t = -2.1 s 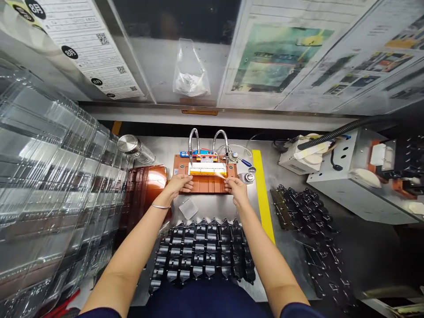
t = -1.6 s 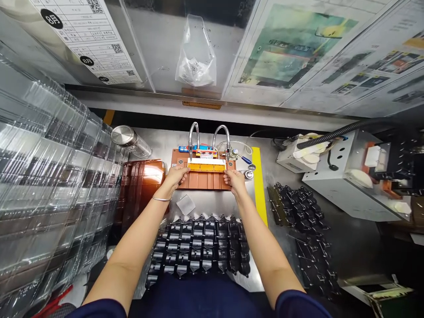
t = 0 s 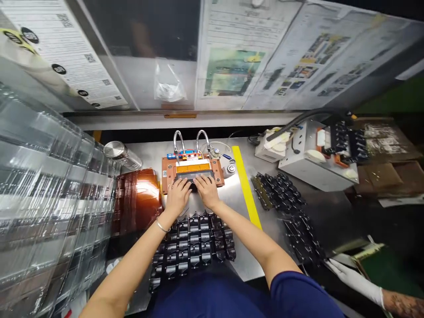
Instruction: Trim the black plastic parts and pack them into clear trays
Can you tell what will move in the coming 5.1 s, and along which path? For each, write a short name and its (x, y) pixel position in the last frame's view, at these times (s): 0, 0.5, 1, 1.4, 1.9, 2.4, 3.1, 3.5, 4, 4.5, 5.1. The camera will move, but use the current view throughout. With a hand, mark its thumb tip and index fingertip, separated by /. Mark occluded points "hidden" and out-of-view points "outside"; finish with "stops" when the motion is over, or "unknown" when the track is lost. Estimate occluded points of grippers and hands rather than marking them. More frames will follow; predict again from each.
black plastic part: (194, 178) (196, 170) (193, 170) (198, 207) hidden hidden hidden hidden hidden hidden hidden
amber film strip: hidden hidden hidden hidden hidden hidden hidden (133, 243) (157, 273) (199, 203) (215, 201)
left hand: (191, 190)/(193, 186) (191, 177)/(194, 174) (183, 178)/(175, 172) (176, 227)/(181, 222) unknown
right hand: (197, 188)/(190, 183) (223, 155)/(225, 154) (208, 179)/(209, 167) (208, 215)/(201, 207) (199, 208)/(195, 201) (217, 157)/(221, 153) (174, 195)/(171, 192) (127, 250)/(130, 246) (158, 260)/(159, 261) (219, 201)/(219, 204) (225, 198)/(221, 200)

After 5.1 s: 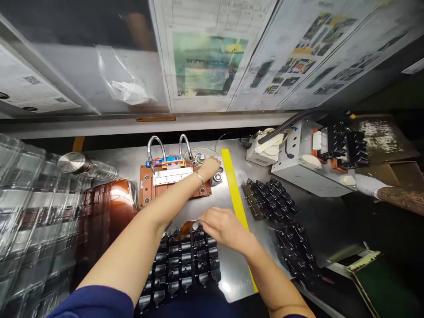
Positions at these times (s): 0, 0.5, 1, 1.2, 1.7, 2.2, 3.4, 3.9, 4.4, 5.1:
black plastic part: (213, 256) (213, 256) (213, 256) (213, 256) (213, 256) (213, 256) (175, 190) (180, 180) (175, 179) (147, 271)
amber film strip: (187, 228) (182, 190) (174, 179) (174, 178) (175, 178) (175, 178) (170, 180) hidden hidden hidden
left hand: (224, 168)/(223, 162) (186, 185)/(183, 193) (156, 180)/(158, 181) (156, 179)/(158, 181) (156, 179)/(158, 182) (156, 179)/(156, 185) (169, 203)/(173, 197) (167, 190)/(174, 183) (163, 187)/(152, 180) outside
right hand: (202, 220)/(198, 222) (197, 188)/(198, 187) (193, 180)/(195, 181) (192, 179)/(195, 180) (191, 178)/(196, 179) (192, 175)/(194, 179) (178, 202)/(171, 195) (213, 164)/(215, 163) unknown

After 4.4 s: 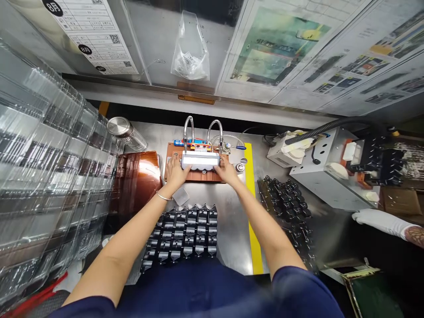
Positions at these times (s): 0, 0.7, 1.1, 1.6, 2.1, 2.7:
black plastic part: (200, 163) (184, 231) hidden outside outside outside
left hand: (190, 167)/(180, 159) (149, 267)/(164, 266) unknown

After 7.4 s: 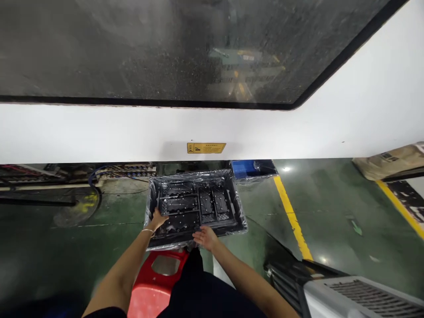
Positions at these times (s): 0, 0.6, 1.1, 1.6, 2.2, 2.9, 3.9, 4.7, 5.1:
clear compartment tray: (195, 208) (187, 203) hidden hidden hidden hidden hidden hidden hidden
left hand: (167, 211)/(164, 207) (206, 228)/(205, 223) outside unknown

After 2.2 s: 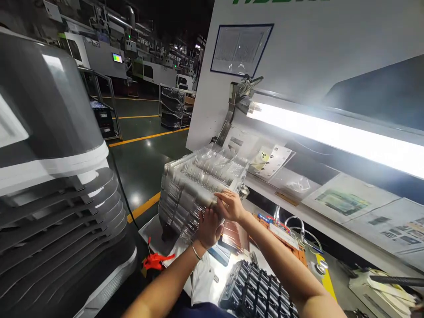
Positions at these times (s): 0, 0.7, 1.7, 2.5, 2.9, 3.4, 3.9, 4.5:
amber film strip: hidden hidden hidden hidden (252, 253) (287, 249) (286, 251) (334, 285)
clear compartment tray: (207, 172) (209, 69) (204, 171) stops
left hand: (219, 226)/(218, 214) (219, 227)/(221, 216) (206, 221)/(194, 210) (238, 233)/(236, 237) (243, 233)/(240, 233) (278, 260)/(281, 264) (283, 262)/(281, 264) (260, 224)/(256, 218)
right hand: (216, 199)/(211, 197) (247, 94)/(243, 109) (220, 204)/(223, 204) (239, 246)/(237, 242) (254, 273)/(248, 270) (276, 256)/(277, 260) (285, 261)/(284, 262) (341, 298)/(335, 294)

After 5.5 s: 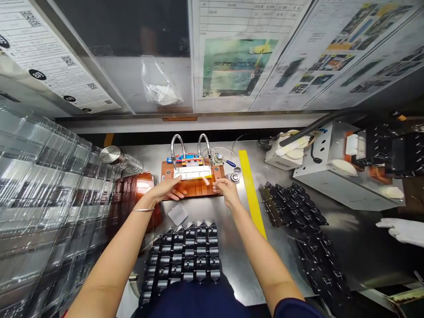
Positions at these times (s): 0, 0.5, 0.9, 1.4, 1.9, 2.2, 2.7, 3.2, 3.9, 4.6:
black plastic part: (213, 251) (213, 251) (213, 251) (213, 251) (209, 209) (193, 187) (197, 177) (193, 183) (95, 261) outside
amber film strip: (197, 183) (193, 175) (193, 176) (192, 175) (192, 175) (192, 175) hidden hidden hidden hidden
left hand: (186, 176)/(186, 185) (175, 174)/(176, 175) (176, 176)/(177, 177) (174, 180)/(175, 182) (178, 203)/(179, 198) (187, 194)/(191, 190) (189, 186)/(193, 181) (182, 191)/(174, 183) outside (65, 291)/(74, 281)
right hand: (214, 182)/(216, 183) (210, 178)/(211, 180) (211, 175)/(210, 179) (214, 200)/(217, 200) (212, 220)/(210, 208) (195, 197)/(189, 190) unknown

